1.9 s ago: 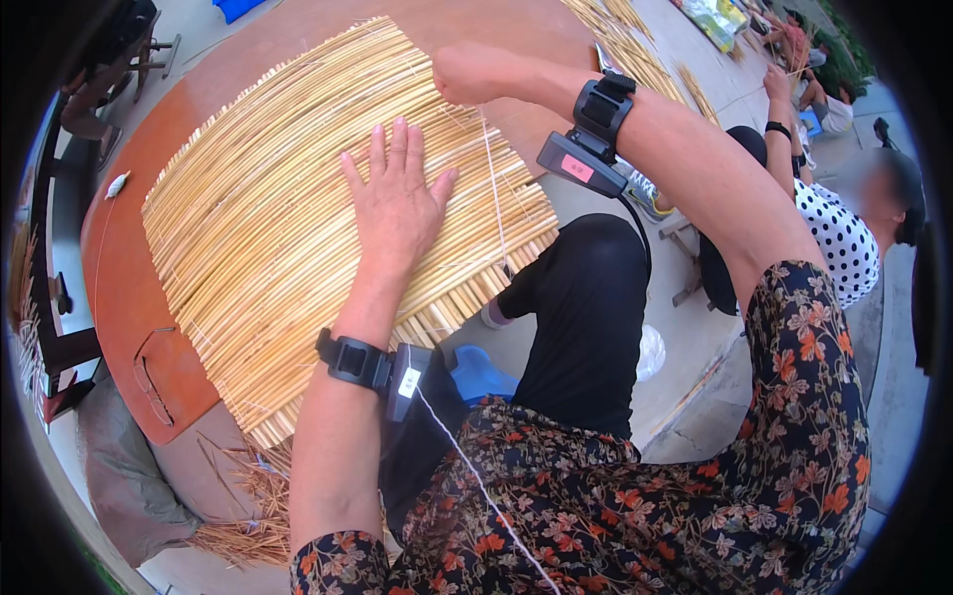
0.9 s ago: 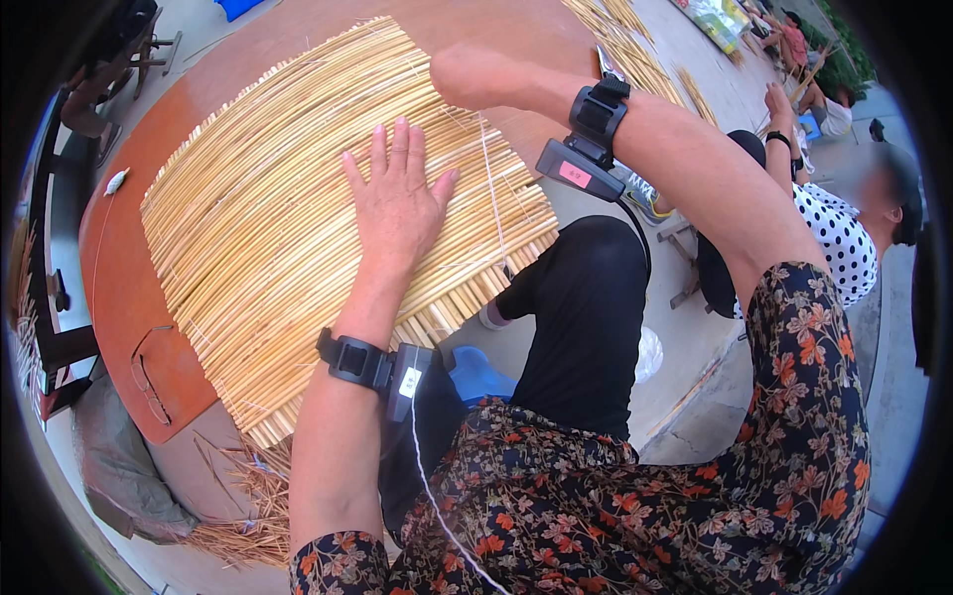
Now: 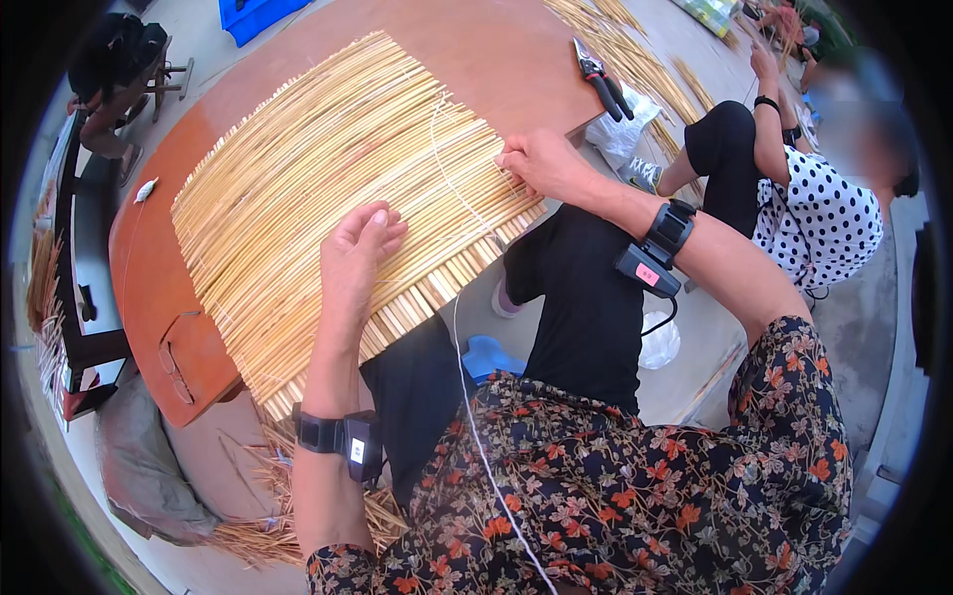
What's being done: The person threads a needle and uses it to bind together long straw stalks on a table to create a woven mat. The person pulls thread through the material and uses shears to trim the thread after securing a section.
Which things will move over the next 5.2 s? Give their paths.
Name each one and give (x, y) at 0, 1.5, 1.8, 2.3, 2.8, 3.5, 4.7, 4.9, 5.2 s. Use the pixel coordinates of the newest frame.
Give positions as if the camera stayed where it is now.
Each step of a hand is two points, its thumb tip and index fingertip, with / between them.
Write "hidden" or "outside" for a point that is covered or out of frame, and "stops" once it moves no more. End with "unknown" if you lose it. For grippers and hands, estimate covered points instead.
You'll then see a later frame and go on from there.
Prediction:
white thread with needle: (474, 216) (464, 313) (452, 324) (321, 251) (341, 262) (374, 300) (477, 212) (475, 209) (467, 199)
left hand: (381, 207)/(382, 196) (491, 352)/(499, 341) (468, 372)/(475, 362) (312, 302)/(292, 282) (510, 370)/(508, 361) (407, 134)/(393, 114) (435, 124)/(433, 121) stops
right hand: (499, 156)/(511, 164) (504, 220)/(499, 228) (484, 287)/(484, 294) (497, 150)/(497, 147) (465, 87)/(464, 86) (437, 94)/(439, 93) (451, 104)/(452, 98) (448, 103)/(454, 98) (454, 81)/(458, 81)

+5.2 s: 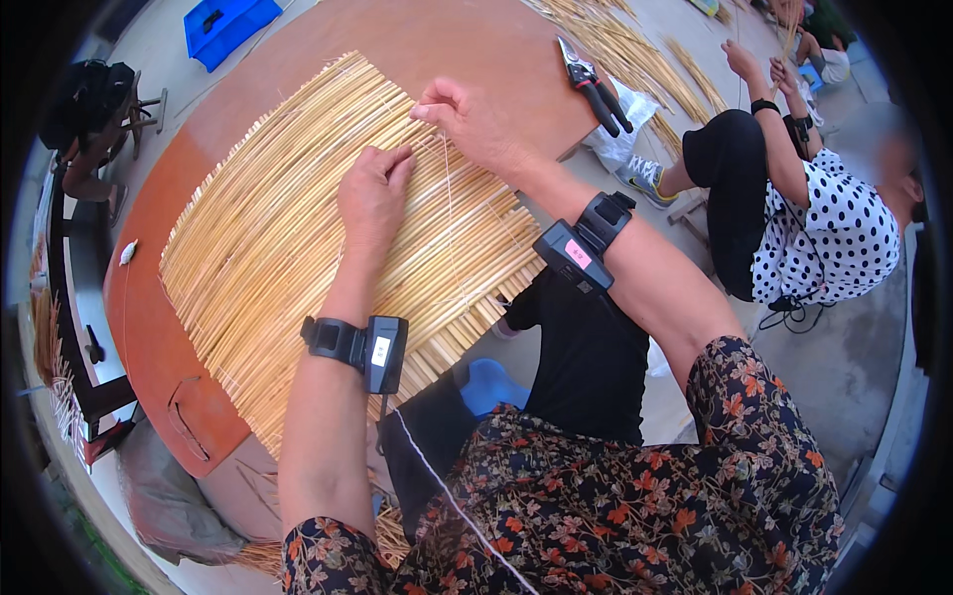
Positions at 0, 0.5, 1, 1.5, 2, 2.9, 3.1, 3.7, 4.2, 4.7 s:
white thread with needle: (451, 238) (421, 212) (424, 212) (422, 207) (426, 209) (427, 211) (424, 211) (393, 255) (388, 313) (394, 291)
left hand: (413, 160)/(407, 152) (418, 154)/(411, 152) (411, 155)/(408, 160) (407, 154)/(404, 161) (403, 154)/(399, 164) (405, 156)/(401, 157) (405, 157)/(403, 157) (385, 312)/(388, 314) (378, 386)/(383, 394) (374, 381)/(378, 397)
right hand: (426, 112)/(430, 111) (459, 117)/(459, 118) (453, 108)/(452, 108) (445, 102)/(450, 103) (451, 137)/(453, 134) (434, 108)/(433, 108) (429, 122)/(429, 123) (427, 139)/(432, 135) (425, 144)/(429, 127) (543, 101)/(541, 85)

